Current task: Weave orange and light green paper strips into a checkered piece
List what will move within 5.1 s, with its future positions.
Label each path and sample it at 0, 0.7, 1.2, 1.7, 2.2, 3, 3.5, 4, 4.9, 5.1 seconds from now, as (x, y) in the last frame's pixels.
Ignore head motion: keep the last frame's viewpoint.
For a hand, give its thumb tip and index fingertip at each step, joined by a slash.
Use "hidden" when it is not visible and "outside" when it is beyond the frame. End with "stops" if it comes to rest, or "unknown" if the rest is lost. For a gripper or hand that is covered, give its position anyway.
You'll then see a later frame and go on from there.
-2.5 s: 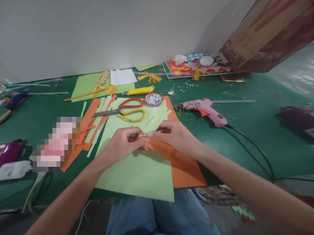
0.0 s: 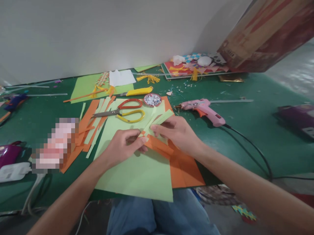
orange and green woven paper piece: (149, 136) (149, 133) (135, 121) (137, 134) (137, 139) (137, 137) (138, 138) (137, 140) stops
left hand: (148, 138)/(142, 147) (146, 136)/(143, 150) (123, 125)/(134, 124) (120, 130)/(134, 128) (132, 139)/(138, 143) (136, 148)/(140, 147) (136, 146)/(138, 145) (137, 147)/(138, 146) (136, 149)/(140, 139) (138, 149)/(139, 144)
right hand: (149, 126)/(157, 133) (146, 130)/(156, 133) (153, 119)/(152, 117) (146, 128)/(146, 114) (147, 133)/(147, 134) (156, 133)/(154, 135) (165, 137)/(161, 142) unknown

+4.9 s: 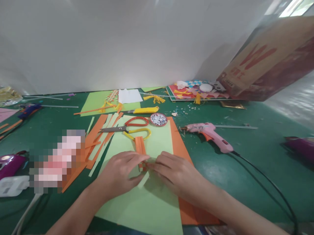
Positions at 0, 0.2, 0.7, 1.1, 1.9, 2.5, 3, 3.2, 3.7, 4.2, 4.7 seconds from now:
pink hot glue gun: (208, 132) (208, 132) (208, 132) (208, 132) (208, 132) (208, 132) (209, 131) (209, 130) (174, 143) (170, 146) (171, 146)
left hand: (145, 170)/(149, 160) (147, 171)/(148, 165) (139, 166)/(143, 166) (138, 166)/(143, 167) (138, 171)/(143, 171) (131, 167)/(136, 169) (130, 168)/(136, 168) (130, 167)/(136, 167) (129, 167)/(134, 166) (130, 167)/(135, 166) (136, 166)/(137, 160)
right hand: (155, 169)/(149, 169) (153, 167)/(152, 171) (153, 165)/(148, 166) (153, 165)/(148, 167) (153, 166)/(148, 168) (155, 165)/(148, 166) (209, 138)/(217, 144) (211, 139)/(219, 141) (182, 157)/(188, 153) (182, 158)/(183, 154) (181, 158)/(184, 155)

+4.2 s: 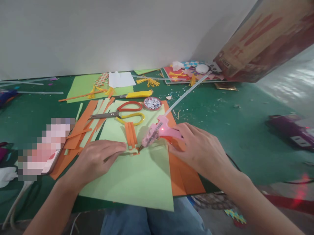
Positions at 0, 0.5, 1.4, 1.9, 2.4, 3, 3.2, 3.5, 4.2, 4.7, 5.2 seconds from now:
orange and green woven paper piece: (133, 148) (134, 148) (137, 144) (138, 144) (138, 144) (136, 146) (136, 146) (136, 146) (136, 145) (137, 151) (140, 148)
pink hot glue gun: (161, 129) (162, 129) (201, 125) (205, 126) (207, 126) stops
left hand: (122, 152)/(126, 151) (127, 150)/(129, 145) (136, 153)/(138, 154) (137, 152)/(139, 153) (136, 152)/(138, 153) (135, 154)/(137, 156) (134, 156)/(138, 155) (132, 157)/(138, 155) (131, 157)/(138, 153) (127, 162)/(135, 158) (128, 154)/(135, 152)
right hand: (173, 139)/(174, 136) (172, 140)/(176, 136) (203, 138)/(215, 136) (206, 138)/(218, 137) (206, 135)/(217, 139) (161, 164)/(144, 155) (156, 166)/(143, 159) (158, 162)/(145, 150) (178, 156)/(167, 148) (156, 155)/(149, 152) (158, 158)/(158, 167)

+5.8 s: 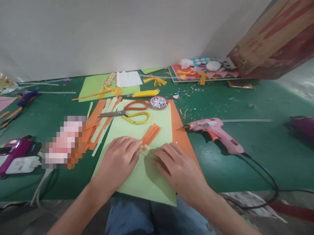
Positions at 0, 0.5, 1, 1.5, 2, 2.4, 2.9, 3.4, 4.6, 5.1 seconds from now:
orange and green woven paper piece: (145, 146) (151, 142) (150, 144) (149, 142) (147, 139) (145, 138) (144, 141) (148, 144) (151, 141) (151, 142)
left hand: (139, 149)/(143, 143) (146, 142)/(140, 129) (150, 148)/(151, 128) (150, 145)/(154, 130) (148, 141)/(151, 129) (146, 140)/(149, 125) (144, 142)/(147, 128) (145, 142)/(147, 134) (151, 139)/(146, 144) (146, 138)/(149, 141)
right hand: (157, 158)/(153, 158) (162, 154)/(161, 164) (159, 153)/(161, 162) (160, 142)/(156, 144) (157, 142)/(157, 149) (151, 148)/(156, 156) (152, 154)/(165, 166) (154, 149)/(165, 165) (151, 148)/(149, 152) (173, 187)/(171, 191)

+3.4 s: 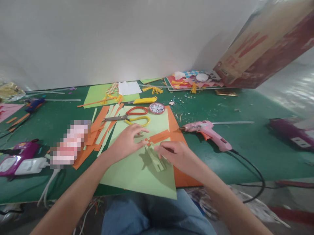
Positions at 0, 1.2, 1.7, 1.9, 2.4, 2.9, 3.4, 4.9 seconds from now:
left hand: (147, 141)/(149, 134) (152, 138)/(148, 144) (148, 138)/(151, 141) (149, 138)/(149, 142) (150, 137)/(147, 145) (148, 138)/(146, 144) (151, 136)/(146, 144) (152, 136)/(148, 145)
right hand: (155, 146)/(166, 160) (153, 147)/(151, 152) (173, 181)/(172, 186) unknown

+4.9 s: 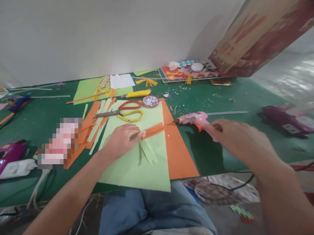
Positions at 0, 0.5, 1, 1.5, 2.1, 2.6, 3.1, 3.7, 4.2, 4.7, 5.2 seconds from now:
pink hot glue gun: (201, 121) (200, 117) (172, 122) (171, 122) (172, 123) (173, 122) (198, 119) (206, 120) (210, 120) (212, 120) (214, 120)
left hand: (144, 131)/(141, 140) (143, 132)/(142, 139) (144, 131)/(139, 139) (144, 132)/(139, 139) (138, 137)/(145, 136) (142, 133)/(145, 129) (143, 133)/(146, 130) (145, 136)/(147, 129) (153, 148)/(150, 131) (138, 139)/(142, 124) (139, 132)/(154, 128)
right hand: (201, 125)/(217, 137) (199, 127)/(210, 126) (176, 132)/(179, 128) (175, 133)/(178, 131) (174, 133)/(179, 131) (175, 134)/(181, 131) (194, 131)/(204, 126) (203, 128)/(214, 131) (208, 127)/(217, 129) (210, 127)/(219, 131) (210, 127)/(223, 131)

